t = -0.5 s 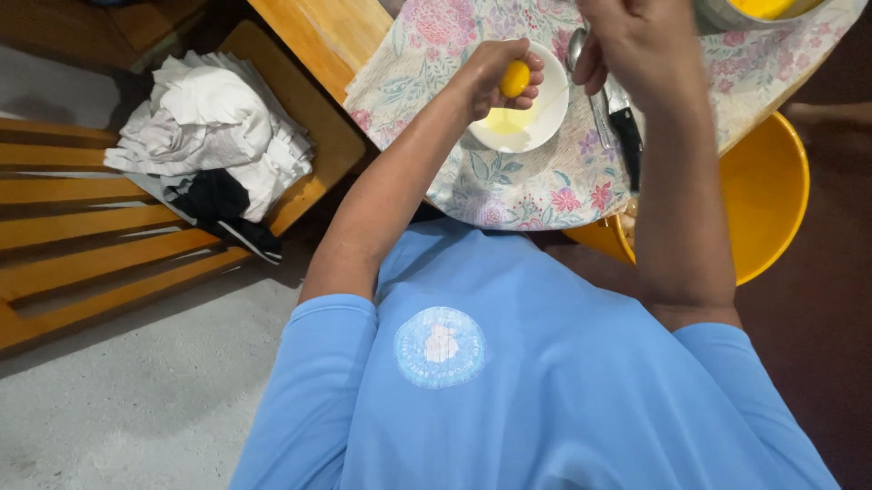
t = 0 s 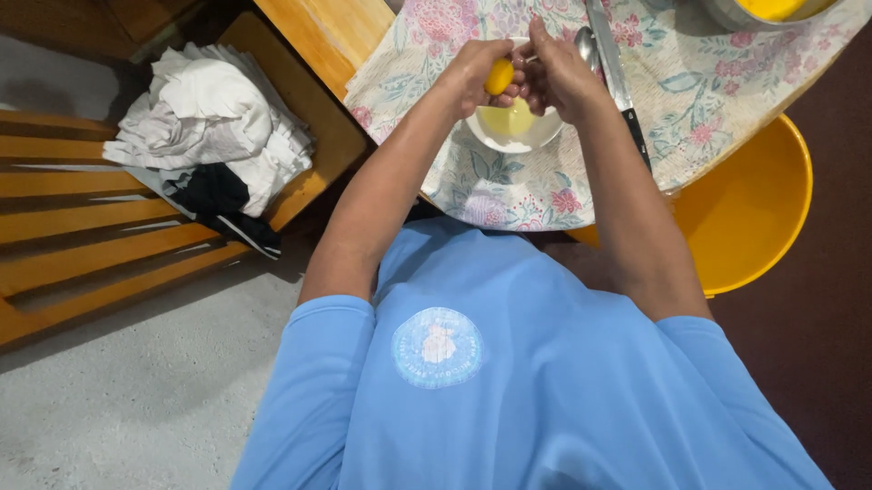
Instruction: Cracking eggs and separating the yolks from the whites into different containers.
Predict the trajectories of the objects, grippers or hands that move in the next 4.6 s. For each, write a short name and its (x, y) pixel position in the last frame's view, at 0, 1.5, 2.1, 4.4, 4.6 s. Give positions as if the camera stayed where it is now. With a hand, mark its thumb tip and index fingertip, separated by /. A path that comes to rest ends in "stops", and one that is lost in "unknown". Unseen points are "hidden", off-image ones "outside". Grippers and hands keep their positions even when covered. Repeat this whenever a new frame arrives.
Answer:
egg yolk: (500, 76) (515, 86) (536, 87) hidden hidden
left hand: (514, 45)/(522, 65) (522, 51)/(537, 68) (518, 37)/(525, 54) (496, 79)/(500, 82) (497, 77)/(501, 80)
right hand: (533, 22)/(515, 69) (561, 16)/(548, 15) (552, 43)/(527, 64) unknown

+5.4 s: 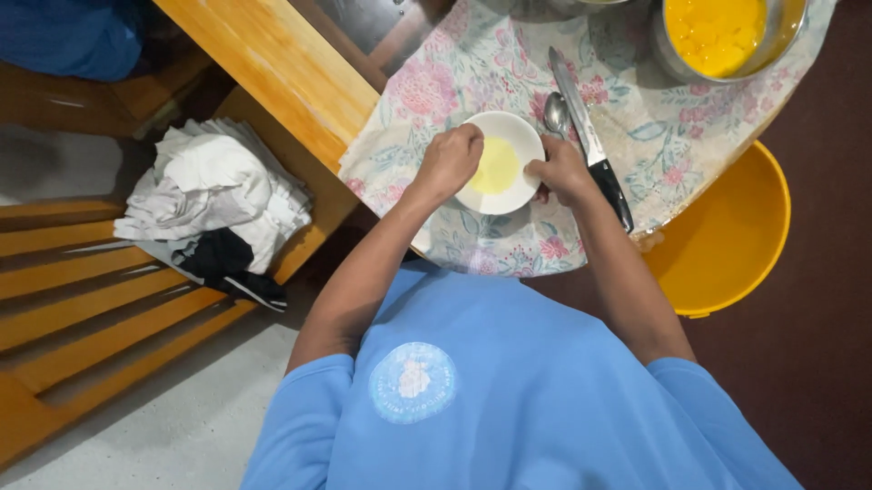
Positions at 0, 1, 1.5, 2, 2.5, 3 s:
small white bowl: (497, 162) outside outside outside outside (494, 140)
left hand: (483, 140)/(484, 141) (470, 111)/(481, 112) (471, 121)/(480, 120) (470, 140)/(480, 134) (482, 148)/(491, 152) (509, 138)/(517, 136)
right hand: (530, 166)/(526, 151) outside unknown

